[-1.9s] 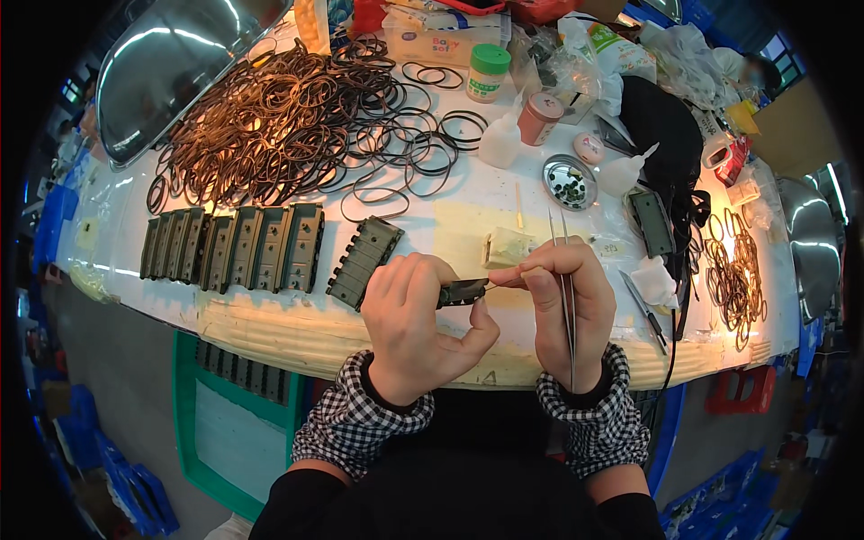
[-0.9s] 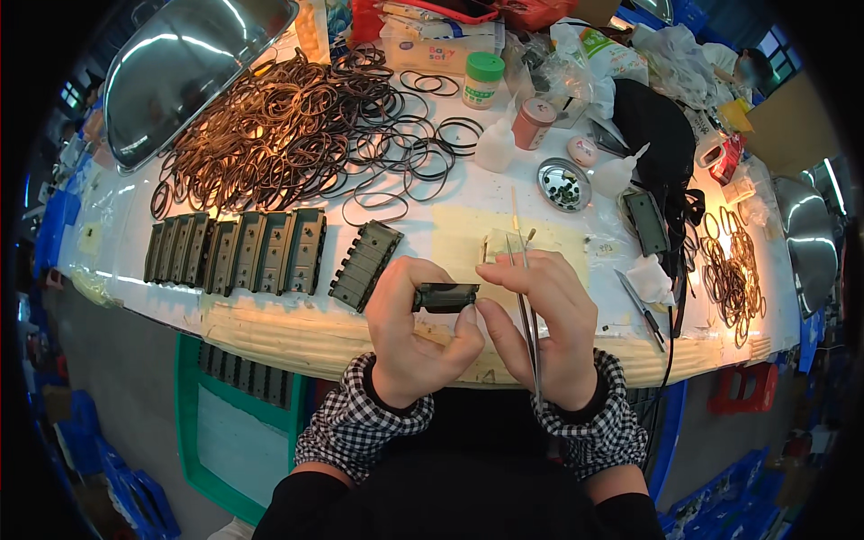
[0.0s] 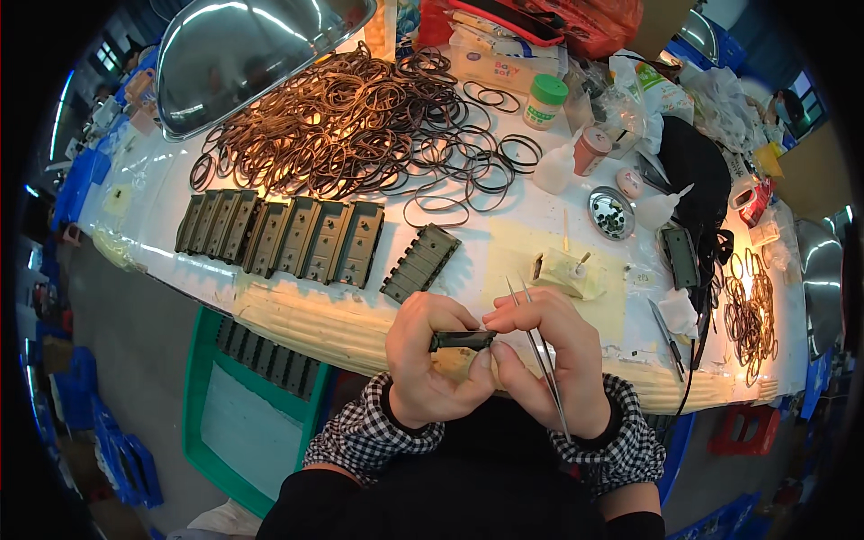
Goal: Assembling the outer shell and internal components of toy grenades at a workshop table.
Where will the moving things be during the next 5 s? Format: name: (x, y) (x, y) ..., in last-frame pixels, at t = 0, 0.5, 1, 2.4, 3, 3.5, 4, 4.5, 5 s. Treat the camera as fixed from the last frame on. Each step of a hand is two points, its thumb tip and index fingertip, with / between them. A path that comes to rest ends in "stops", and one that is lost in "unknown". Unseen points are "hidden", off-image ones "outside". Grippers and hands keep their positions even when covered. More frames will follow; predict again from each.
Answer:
dark green plastic toy hull with wheels: (460, 340) (322, 311) (288, 321) (307, 315) (314, 316) (403, 338) (406, 344) (420, 345) (420, 345)
metal tweezers: (541, 354) (379, 269) (299, 200) (321, 140) (321, 91) (564, 242) (577, 267) (570, 285) (550, 296)
black rubber track band: hidden hidden hidden hidden (285, 108) (462, 260) (461, 294) (471, 325) (461, 317)
left hand: (485, 350)/(461, 336) (298, 322)/(302, 295) (256, 330)/(265, 300) (280, 317)/(290, 306) (281, 313)/(296, 301) (345, 309)/(378, 311) (350, 313)/(379, 320) (393, 366)/(411, 336) (378, 307)/(404, 315)
right hand: (495, 354)/(499, 323) (386, 241)/(370, 202) (319, 189)/(317, 183) (341, 128)/(347, 132) (317, 98)/(333, 92) (486, 236)/(471, 247) (508, 260)/(491, 263) (500, 284)/(484, 285) (490, 293)/(475, 313)

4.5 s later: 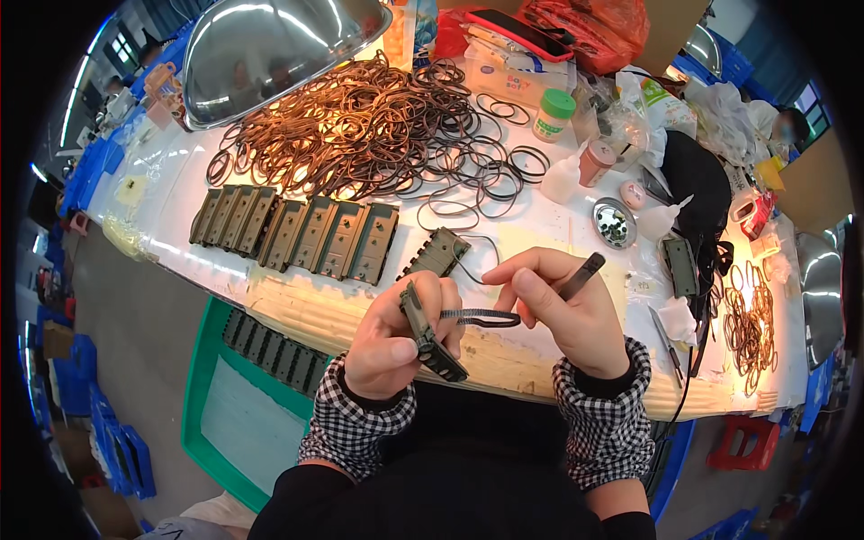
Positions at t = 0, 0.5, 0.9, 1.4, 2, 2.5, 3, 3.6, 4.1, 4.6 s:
dark green plastic toy hull with wheels: (431, 335) (431, 335) (433, 343) (418, 343) (426, 320) (443, 334) (425, 326) (445, 285) (462, 297) (446, 286)
metal tweezers: (572, 283) (554, 294) (552, 290) (555, 282) (575, 277) (562, 288) (547, 318) (576, 285) (548, 299) (537, 306)
black rubber track band: (479, 319) (470, 311) (474, 311) (484, 308) (497, 242) (483, 298) (455, 324) (503, 280) (485, 290) (469, 291)
left hand: (405, 351)/(422, 327) (393, 297)/(416, 308) (395, 291)/(411, 311) (366, 300)/(405, 311) (400, 308)/(418, 302) (444, 352)/(437, 332) (416, 332)/(421, 318) (399, 259)/(444, 240) (448, 299)/(444, 242) (458, 293)/(431, 239)
right hand: (507, 281)/(492, 283) (498, 290)/(482, 309) (503, 275)/(478, 304) (513, 264)/(489, 305) (511, 268)/(506, 262) (498, 279)/(500, 280) (483, 329)/(480, 335) (526, 266)/(510, 275) (487, 281)/(485, 282) (479, 291)/(480, 294)

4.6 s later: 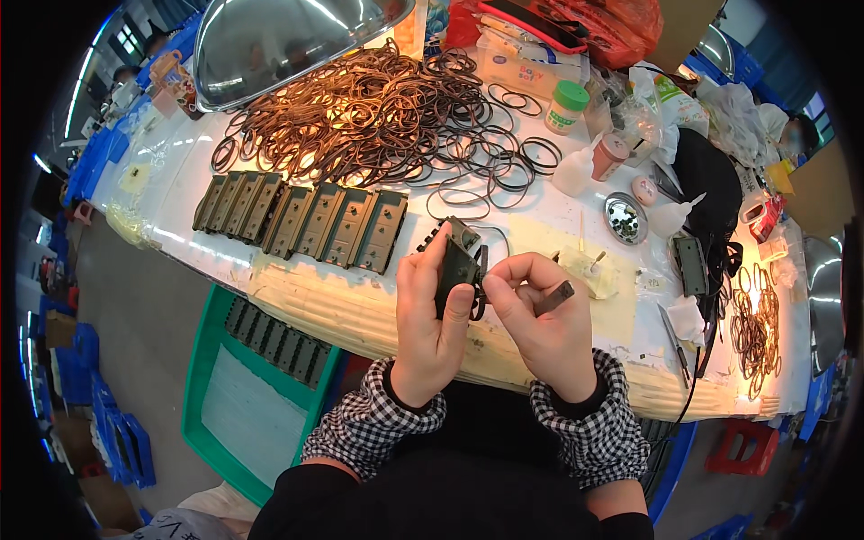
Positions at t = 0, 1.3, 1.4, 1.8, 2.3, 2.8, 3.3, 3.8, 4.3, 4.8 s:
dark green plastic toy hull with wheels: (456, 277) (477, 285) (480, 286) (476, 283) (476, 283) (479, 291) (498, 319) (488, 323) (492, 327) (500, 314)
metal tweezers: (549, 300) (562, 290) (567, 288) (560, 296) (557, 297) (544, 300) (585, 300) (556, 324) (549, 342) (560, 333)
black rubber track band: (481, 282) (511, 274) (517, 276) (507, 268) (507, 267) (516, 276) (523, 312) (517, 320) (515, 328) (524, 305)
left hand: (469, 284)/(443, 228) (494, 306)/(456, 227) (494, 307)/(460, 228) (499, 303)/(450, 231) (498, 301)/(449, 232) (499, 310)/(458, 243) (485, 308)/(517, 273) (483, 284)/(514, 284) (491, 301)/(516, 284) (488, 288)/(506, 262)
right hand: (491, 283)/(491, 286) (520, 287)/(525, 286) (522, 286)/(530, 283) (512, 286)/(521, 284) (514, 280)/(520, 281) (512, 298)/(522, 287) (530, 277)/(527, 254) (518, 287)/(527, 278) (518, 311)/(522, 284) (527, 285)/(540, 264)

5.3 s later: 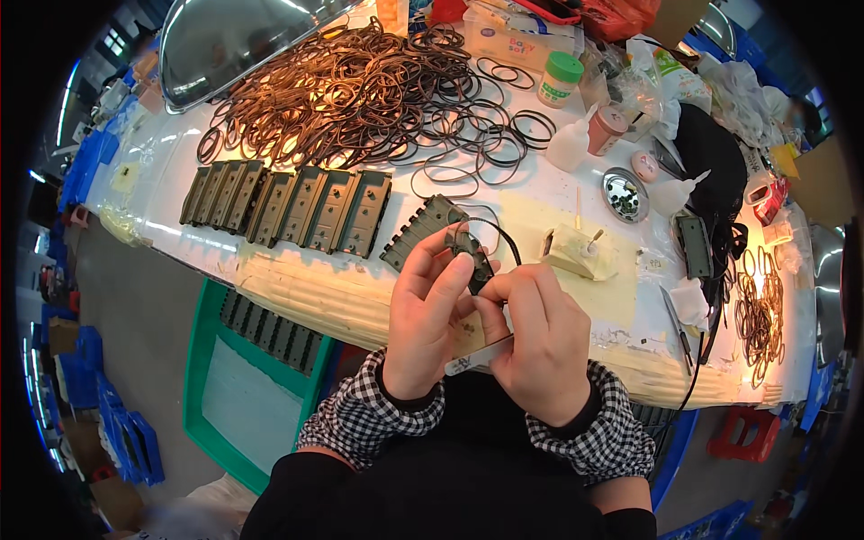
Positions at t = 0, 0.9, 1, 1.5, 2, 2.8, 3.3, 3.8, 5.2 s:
dark green plastic toy hull with wheels: (474, 274) (482, 325) (483, 328) (476, 336) (476, 339) (477, 295) (479, 328) (480, 348) (482, 352)
metal tweezers: (486, 354) (556, 315) (556, 319) (549, 354) (539, 355) (500, 368) (570, 333) (577, 338) (565, 355)
black rubber track band: (491, 254) (500, 322) (500, 325) (500, 332) (501, 334) (482, 277) (500, 315) (505, 340) (506, 348)
left hand: (460, 255)/(464, 225) (479, 295)/(502, 268) (481, 299)/(502, 269) (489, 307)/(510, 275) (495, 313)/(512, 282) (456, 268)/(468, 245) (484, 297)/(507, 275) (497, 323)/(517, 289) (497, 330)/(515, 296)
right hand: (481, 301)/(492, 293) (507, 279)/(501, 260) (509, 279)/(503, 261) (510, 299)/(506, 286) (516, 319)/(508, 292) (473, 333)/(486, 322) (511, 304)/(520, 254) (514, 308)/(514, 292) (519, 313)/(519, 300)

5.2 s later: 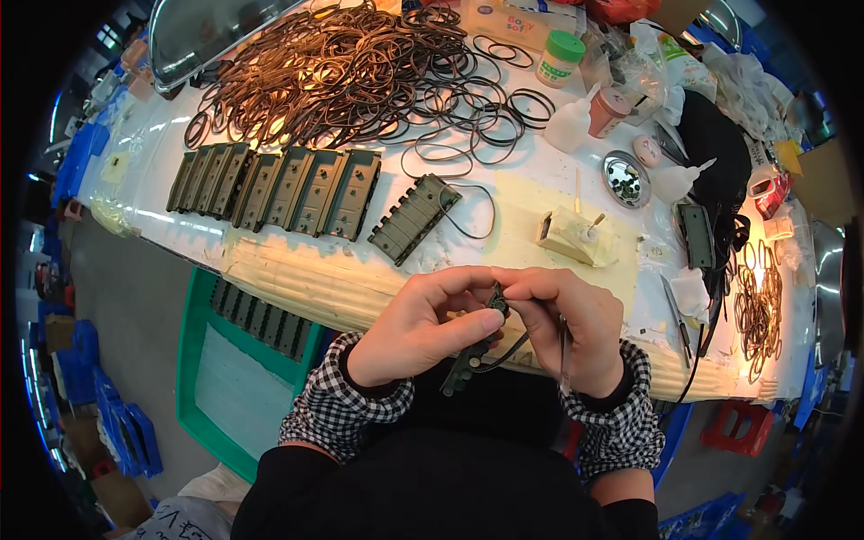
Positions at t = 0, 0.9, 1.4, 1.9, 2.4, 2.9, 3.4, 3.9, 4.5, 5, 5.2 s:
metal tweezers: (563, 346) (561, 365) (573, 339) (560, 338) (548, 347) (559, 351) (563, 347) (562, 355) (552, 363) stops
left hand: (491, 317)/(511, 281) (495, 321)/(511, 287) (498, 319)/(519, 290) (501, 321)/(518, 282) (503, 321)/(520, 283) (499, 313)/(517, 283) (502, 319)/(519, 283) (506, 320)/(523, 284) (505, 324)/(526, 291) (506, 316)/(526, 288) (501, 307)/(519, 277)

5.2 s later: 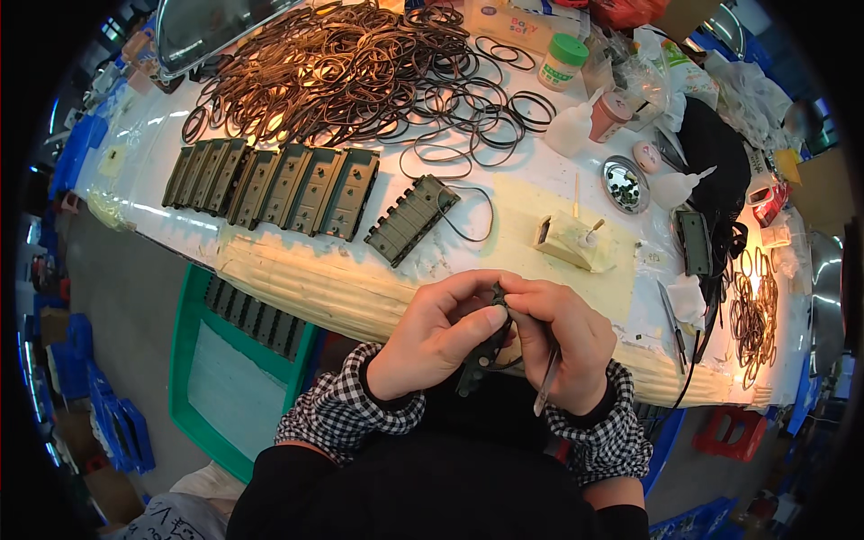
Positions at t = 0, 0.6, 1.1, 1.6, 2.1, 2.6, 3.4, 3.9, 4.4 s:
dark green plastic toy hull with wheels: (483, 342) (494, 325) (493, 338) (492, 339) (496, 328) (466, 283) stops
metal tweezers: (549, 371) (552, 364) (578, 360) (550, 378) (547, 367) (520, 362) (535, 357) (493, 401) (537, 355)
black rubber track band: (502, 339) (513, 323) (515, 336) (511, 333) (511, 323) (486, 275) (480, 283) stops
left hand: (498, 311)/(517, 281) (493, 296)/(494, 236) (502, 317)/(505, 275) (501, 310)/(503, 271) (495, 297)/(497, 262) (457, 251)/(457, 227) (464, 243)/(466, 223) stops
right hand: (512, 308)/(517, 296) (519, 313)/(511, 279) (528, 306)/(527, 284) (520, 313)/(513, 285) (518, 310)/(510, 276) (499, 326)/(501, 305) (488, 338)/(493, 327) (499, 352)/(491, 335) (501, 332)/(506, 328)

